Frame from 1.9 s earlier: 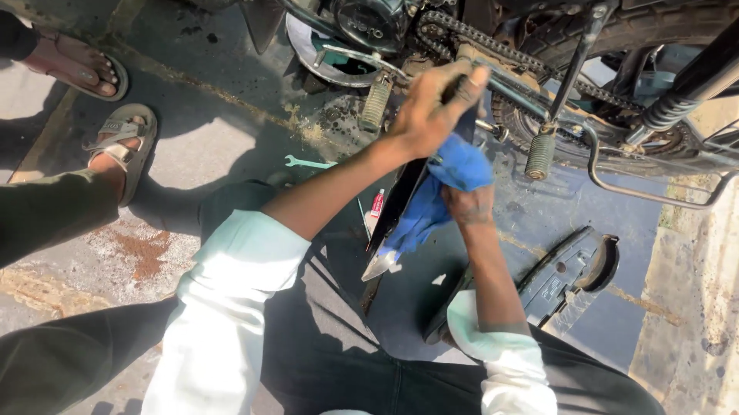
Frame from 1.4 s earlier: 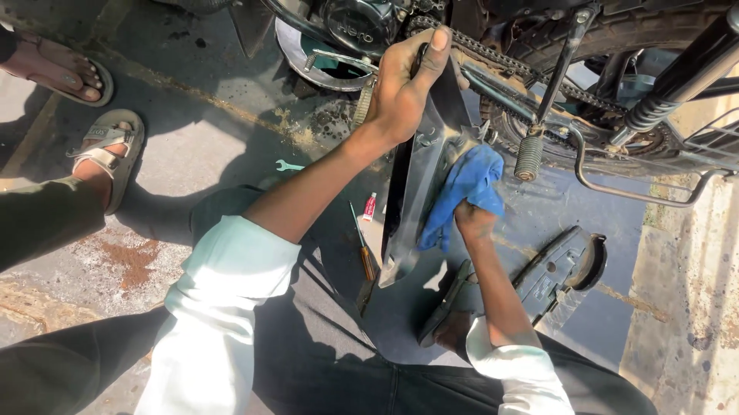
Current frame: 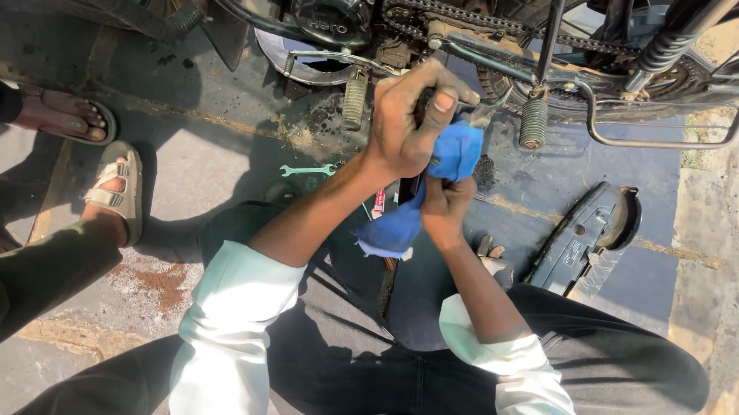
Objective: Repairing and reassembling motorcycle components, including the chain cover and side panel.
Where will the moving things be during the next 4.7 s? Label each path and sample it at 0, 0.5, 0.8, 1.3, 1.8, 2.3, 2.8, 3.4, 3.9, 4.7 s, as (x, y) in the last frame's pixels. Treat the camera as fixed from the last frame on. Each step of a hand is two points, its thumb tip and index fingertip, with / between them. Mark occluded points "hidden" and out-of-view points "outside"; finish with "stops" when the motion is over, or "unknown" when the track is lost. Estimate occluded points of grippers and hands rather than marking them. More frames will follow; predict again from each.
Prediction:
black and red motorcycle side panel: (413, 184) (427, 200) (429, 102) (435, 111) (380, 81) (533, 5) outside outside outside outside
blue cloth: (439, 173) (455, 163) (405, 194) (420, 155) (476, 232) stops
left hand: (452, 103)/(460, 98) (463, 107)/(463, 111) (403, 61)/(415, 50) (407, 85)/(423, 74) outside outside outside outside outside outside
right hand: (435, 166)/(438, 149) (452, 154)/(456, 156) (416, 207)/(406, 197) (420, 182)/(411, 176) (450, 229)/(464, 192) (656, 79)/(687, 8) outside outside outside outside

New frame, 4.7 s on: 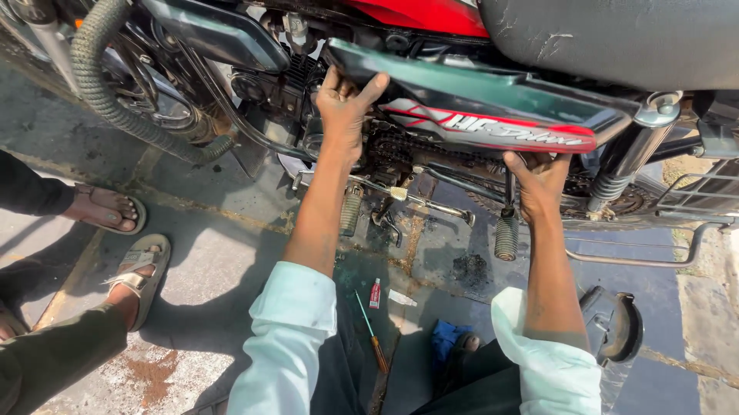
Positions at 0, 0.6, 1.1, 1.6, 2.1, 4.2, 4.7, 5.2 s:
black and red motorcycle side panel: (476, 106) (466, 146) (459, 109) (460, 101) (468, 103) hidden hidden (458, 147)
left hand: (381, 81)/(363, 58) (366, 149)/(390, 87) (390, 79)/(368, 57) (379, 68)/(360, 63) (393, 61)/(352, 46) unknown
right hand: (504, 158)/(548, 130) (502, 177)/(534, 157) (484, 160)/(515, 139) (485, 156)/(514, 136) (496, 154)/(504, 142) (497, 171)/(500, 179) (395, 212)/(400, 201) (346, 269)/(342, 267)

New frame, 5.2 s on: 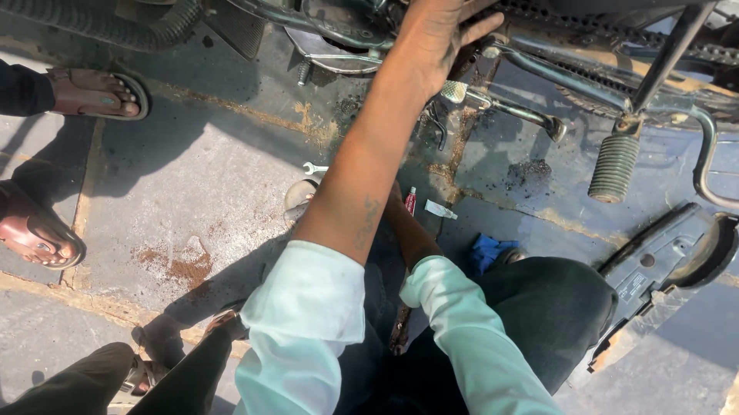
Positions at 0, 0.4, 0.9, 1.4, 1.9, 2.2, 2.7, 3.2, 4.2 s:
black and red motorcycle side panel: (600, 7) outside outside (624, 275) hidden hidden hidden hidden hidden
right hand: (384, 167)/(379, 163) (379, 147)/(374, 143) (388, 147)/(385, 142) (443, 136)/(443, 126) (503, 18)/(516, 5) (507, 13)/outside (509, 6)/outside (504, 9)/(508, 6) outside/(516, 18)

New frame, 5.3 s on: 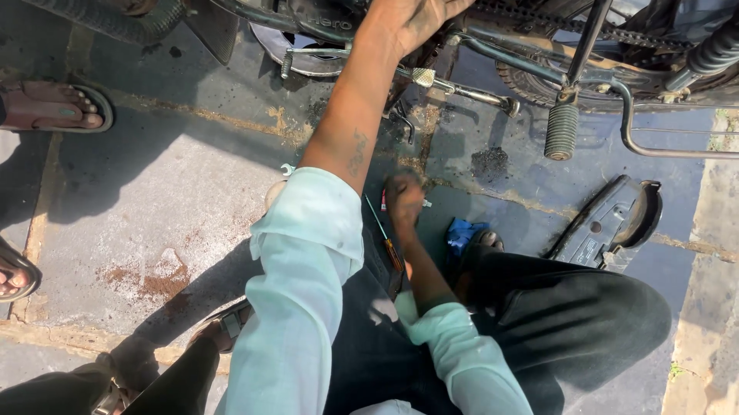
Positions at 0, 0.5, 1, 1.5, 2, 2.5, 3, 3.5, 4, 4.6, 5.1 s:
orange-handled screwdriver: (387, 241) (393, 238) (398, 250) (427, 189) (391, 244) (427, 233) (395, 267) (399, 253) (396, 282) (432, 238) (410, 224)
right hand: (389, 181)/(401, 185) (392, 238)/(398, 233) (397, 240)/(397, 238) (405, 182)/(409, 181) (391, 156)/(395, 136) (434, 148)/(438, 121) (420, 167)/(426, 140) (419, 162)/(429, 139) (408, 152)/(422, 126) (441, 154)/(458, 128) (438, 142)/(443, 134)

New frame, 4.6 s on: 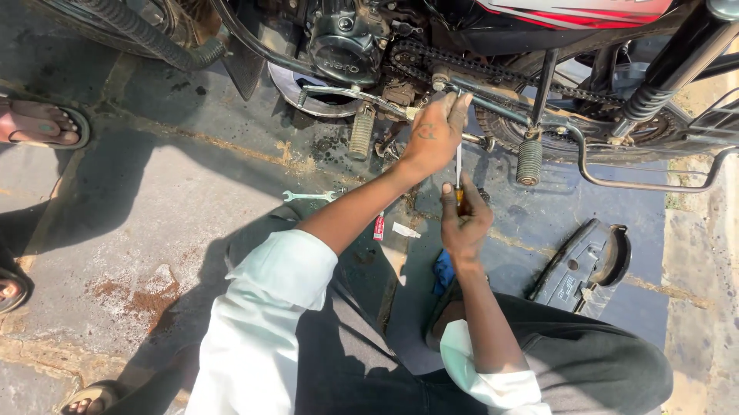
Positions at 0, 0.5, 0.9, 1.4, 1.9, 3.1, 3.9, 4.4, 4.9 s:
black and red motorcycle side panel: (560, 18) (560, 18) (560, 18) (547, 58) (565, 78) (560, 77) (572, 78) stops
orange-handled screwdriver: (458, 187) (456, 183) (526, 132) (493, 107) (485, 112) (495, 115) (496, 115) (473, 143) (442, 160)
left hand: (468, 96)/(461, 119) (480, 98)/(473, 122) (421, 55)/(424, 51) (421, 48)/(423, 58) (406, 58)/(419, 79) (435, 62)/(438, 56) (437, 59)/(439, 54) (443, 60)/(442, 47) (436, 42)/(444, 43)
right hand: (445, 189)/(459, 170) (442, 180)/(446, 174) (554, 68)/(538, 90) (517, 59)/(492, 53) (517, 67)/(483, 60) (529, 76)/(497, 62) (531, 75)/(499, 62) (486, 103)/(495, 108) (429, 161)/(446, 135)

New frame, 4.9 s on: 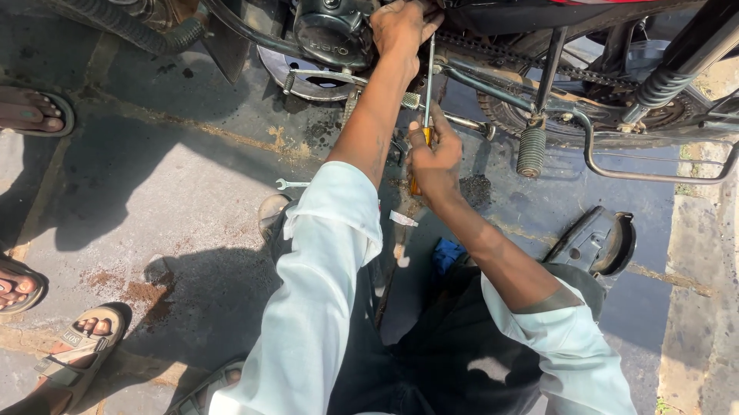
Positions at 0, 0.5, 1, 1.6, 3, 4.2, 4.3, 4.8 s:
orange-handled screwdriver: (426, 127) (411, 112) (414, 99) (415, 93) (418, 92) (421, 86) (430, 84) (432, 86)
left hand: outside outside/(423, 1) outside/(417, 8) outside (424, 6)/(433, 8) (437, 13)/(434, 11) (438, 13)/(439, 17) (439, 19)/outside
right hand: (412, 129)/(431, 101) (415, 109)/(418, 88) (412, 104)/(416, 84) (411, 98)/(408, 93) (418, 91)/(415, 99) (437, 107)/(414, 107) (436, 98)/(424, 99) (433, 96)/(425, 100)

